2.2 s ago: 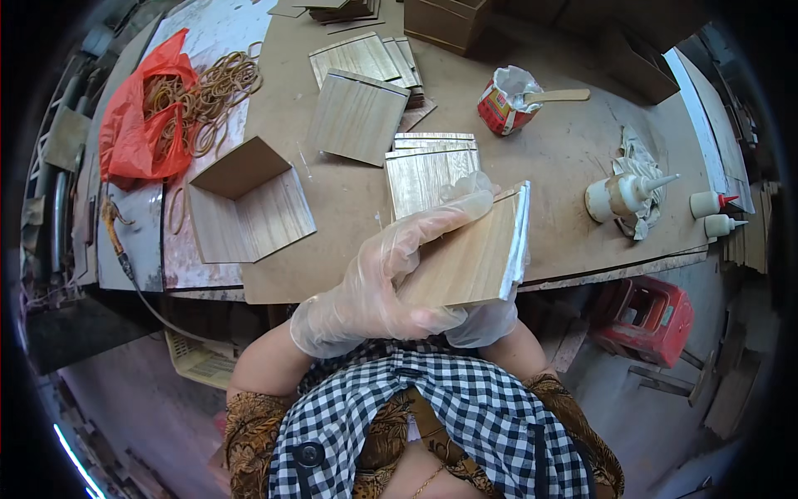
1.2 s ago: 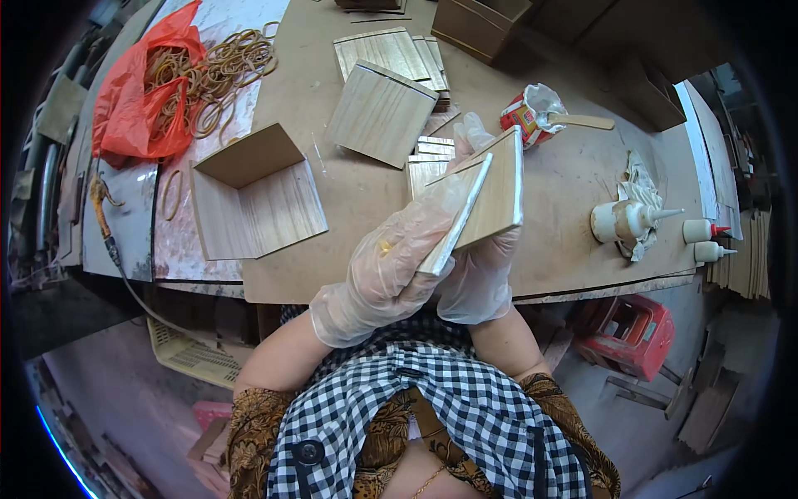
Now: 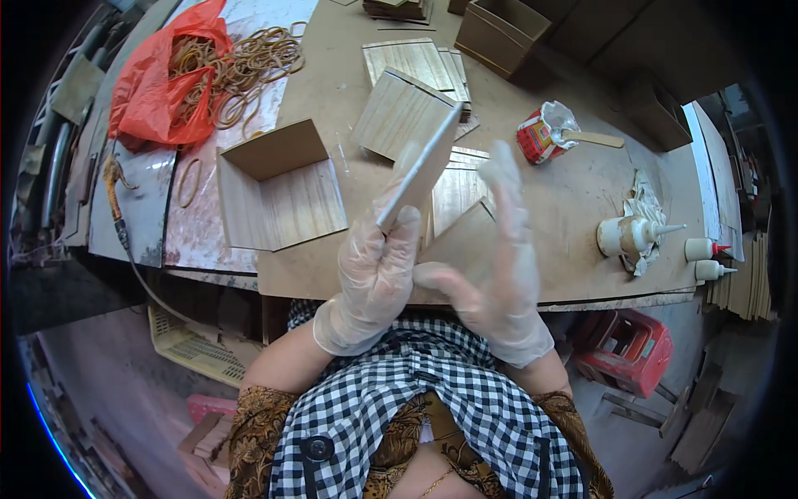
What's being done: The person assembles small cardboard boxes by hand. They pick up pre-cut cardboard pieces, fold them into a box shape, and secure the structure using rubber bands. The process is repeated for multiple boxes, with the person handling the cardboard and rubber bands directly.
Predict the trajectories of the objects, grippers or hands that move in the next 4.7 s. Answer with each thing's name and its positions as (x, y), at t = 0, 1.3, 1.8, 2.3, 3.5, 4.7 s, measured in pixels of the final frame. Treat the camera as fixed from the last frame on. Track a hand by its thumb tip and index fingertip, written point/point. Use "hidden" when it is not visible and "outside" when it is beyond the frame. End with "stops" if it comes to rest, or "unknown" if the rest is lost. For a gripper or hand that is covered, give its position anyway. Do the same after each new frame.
partly assembled cardboard box: (279, 190) (279, 190) (274, 185) (308, 194) (324, 203) (317, 201)
wood-grain panel with glued edges: (421, 166) (360, 168) (356, 170) (392, 181) (355, 190) (358, 189)
left hand: (411, 220)/(409, 179) (181, 233)/(170, 227) (205, 229)/(204, 240) (269, 240)/(244, 216) (238, 193)/(262, 162) (243, 193)/(265, 161)
right hand: (440, 256)/(501, 165) (368, 207)/(380, 176) (370, 203)/(375, 177) (389, 215)/(407, 187) (361, 232)/(372, 195) (359, 227)/(367, 206)

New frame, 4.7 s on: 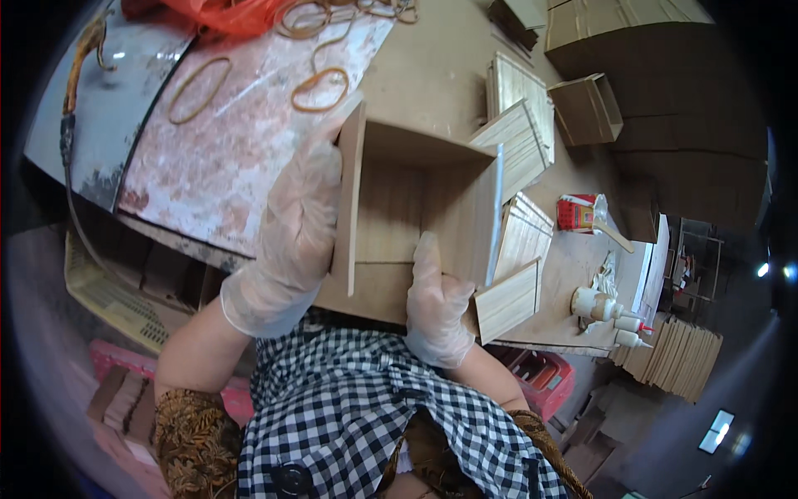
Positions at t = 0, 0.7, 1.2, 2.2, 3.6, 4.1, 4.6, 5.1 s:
wood-grain panel with glued edges: (509, 301) (509, 301) (509, 301) (509, 301) (534, 286) (549, 354) (545, 357) (459, 222)
left hand: (333, 161)/(351, 118) (326, 159)/(332, 113) (338, 171)/(352, 124) (251, 133)/(268, 80) (495, 292)/(482, 282) (503, 360)/(507, 356) (487, 371)/(499, 348) (334, 355)/(256, 238)
right hand: (419, 242)/(431, 221) (432, 284)/(458, 233) (442, 256)/(431, 285) (430, 286)/(473, 233) (490, 363)/(484, 314) (483, 412)/(541, 326) (487, 423)/(602, 268) (448, 323)/(461, 90)

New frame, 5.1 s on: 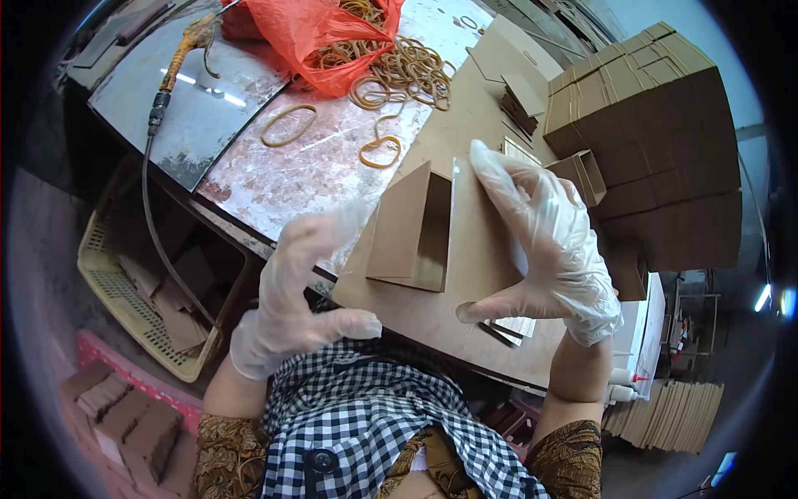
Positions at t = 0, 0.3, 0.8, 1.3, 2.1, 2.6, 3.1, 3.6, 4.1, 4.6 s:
partly assembled cardboard box: (411, 231) (404, 230) (408, 231) (412, 232) (409, 230) (424, 228) (449, 238) (457, 238) (449, 234) (444, 236)
wood-grain panel with glued edges: hidden hidden hidden hidden hidden hidden hidden (483, 253) (467, 246) (463, 237)
wood-grain panel with glued edges: (480, 237) (463, 228) (454, 228) (451, 231) (449, 232) (443, 232) (451, 229) (448, 229) (438, 225) (428, 228)
left hand: (378, 337)/(353, 225) (383, 319)/(386, 169) unknown
right hand: (468, 317)/(486, 156) (466, 299)/(467, 151) (456, 309)/(463, 155) (445, 317)/(464, 158) (452, 297)/(459, 157) (445, 318)/(459, 159) (458, 311)/(512, 226) (427, 304)/(481, 223) (434, 295)/(481, 229) (426, 303)/(469, 231)

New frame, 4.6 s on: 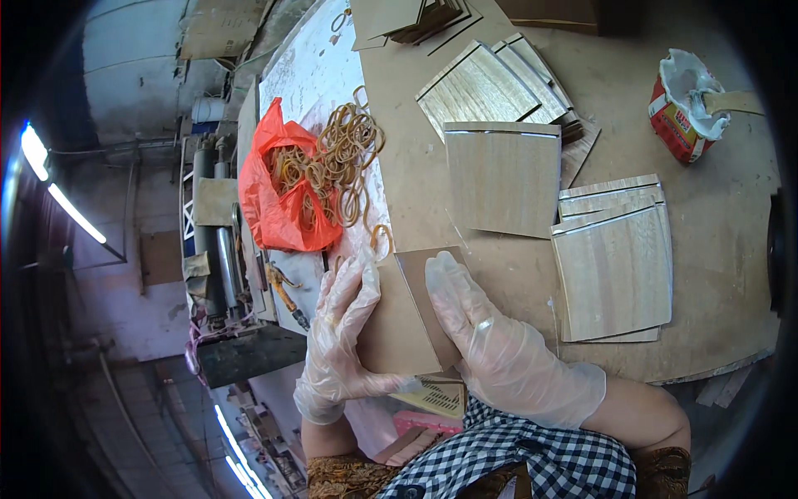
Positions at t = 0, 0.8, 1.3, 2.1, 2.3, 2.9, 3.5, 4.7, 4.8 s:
partly assembled cardboard box: (409, 314) (388, 324) (411, 321) (415, 304) (416, 307) (416, 305) (427, 295) (415, 307) (417, 305)
wood-grain panel with glued edges: (394, 318) (378, 325) (407, 313) (412, 299) (412, 302) (413, 301) (424, 291) (412, 303) (413, 301)
left hand: (416, 383)/(375, 278) (334, 403)/(293, 275) (348, 292)/(360, 253) (302, 316)/(321, 257) (359, 316)/(351, 267) (349, 267)/(359, 252) (365, 259)/(373, 254) (350, 297)/(340, 268) (343, 289)/(343, 261)
right hand: (474, 353)/(440, 278) (481, 319)/(449, 249) (381, 276)/(380, 214) (426, 230)/(414, 179) (399, 298)/(387, 224) (398, 309)/(387, 234) (403, 302)/(392, 219) (400, 305)/(388, 223) (404, 300)/(390, 220)

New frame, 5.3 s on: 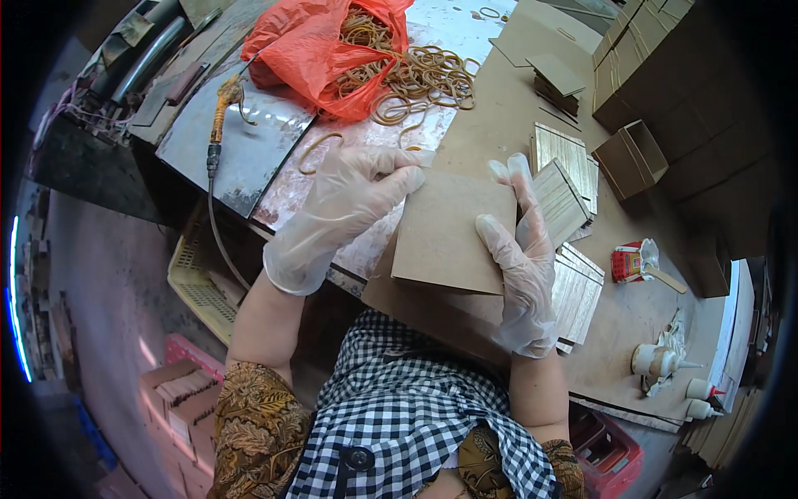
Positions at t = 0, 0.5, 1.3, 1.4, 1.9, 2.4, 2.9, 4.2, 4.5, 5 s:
left hand: (416, 177)/(418, 174) (402, 161)/(404, 169) (402, 166)/(406, 162) (402, 165)/(405, 164) (415, 168)/(414, 172) (419, 153)/(410, 174) (290, 154)/(318, 179) (333, 161)/(332, 153) (395, 180)/(395, 171) (380, 127)/(387, 134)
right hand: (481, 224)/(506, 173) (481, 225)/(507, 171) (484, 225)/(507, 172) (483, 225)/(505, 172) (484, 224)/(505, 173) (482, 225)/(507, 173) (528, 214)/(530, 168) (582, 263)/(575, 242) (577, 269)/(571, 254) (526, 178)/(533, 137)

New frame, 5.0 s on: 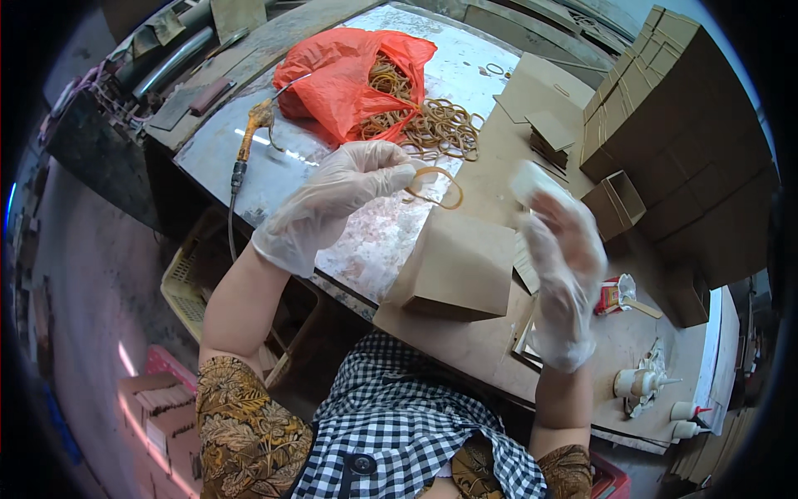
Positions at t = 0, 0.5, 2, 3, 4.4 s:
partly assembled cardboard box: (456, 266) (456, 266) (456, 266) (458, 267) (450, 309)
tan rubber band: (434, 187) (468, 187) (463, 226) (464, 229) (459, 263)
left hand: (415, 171)/(417, 177) (460, 198)/(464, 182) (394, 221)/(404, 197) (423, 227)/(424, 213) (404, 252)/(421, 239)
right hand: (527, 218)/(533, 188) (470, 193)/(468, 192) (509, 243)/(506, 229) (484, 241)/(484, 240) (507, 281)/(523, 242)

